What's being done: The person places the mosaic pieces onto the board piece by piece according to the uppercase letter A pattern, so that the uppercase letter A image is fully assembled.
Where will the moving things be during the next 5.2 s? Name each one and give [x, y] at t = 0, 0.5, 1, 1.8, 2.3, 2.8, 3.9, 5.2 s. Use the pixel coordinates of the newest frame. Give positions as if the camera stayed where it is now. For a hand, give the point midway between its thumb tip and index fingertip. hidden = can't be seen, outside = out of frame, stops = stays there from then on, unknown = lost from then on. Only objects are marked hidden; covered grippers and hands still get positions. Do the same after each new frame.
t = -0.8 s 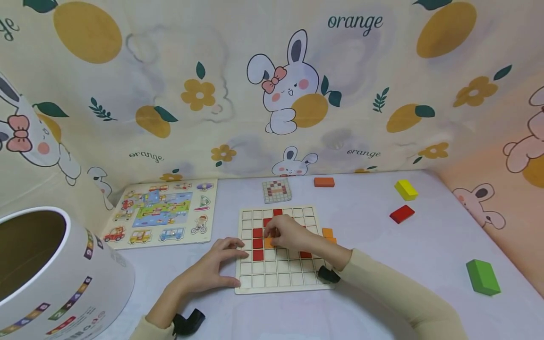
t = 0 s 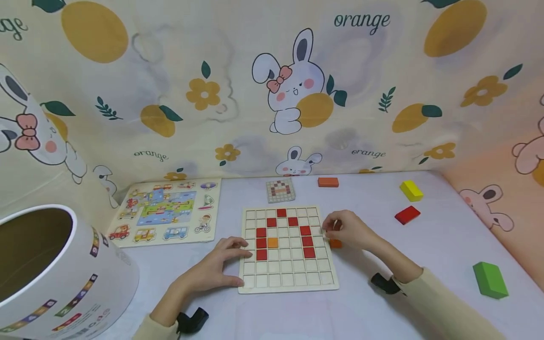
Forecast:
orange square mosaic tile: [336, 244] [335, 244] [335, 242] [282, 240] stops
orange square mosaic tile: [331, 232] [331, 232] [331, 232] [331, 232] [331, 232] [331, 232] [333, 232] [295, 241]
right hand: [328, 233] [339, 244] [337, 242] [286, 239] [286, 240] [292, 236] [335, 233] [297, 239]

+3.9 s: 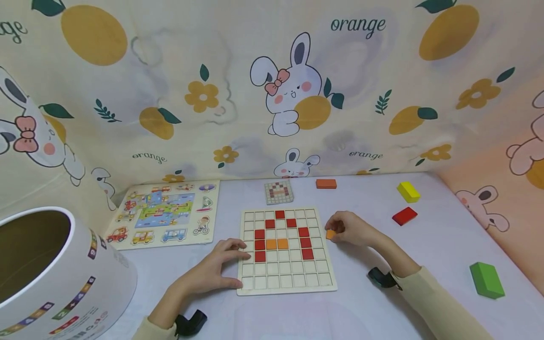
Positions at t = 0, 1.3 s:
orange square mosaic tile: [331, 233] [294, 242]
right hand: [333, 234] [295, 240]

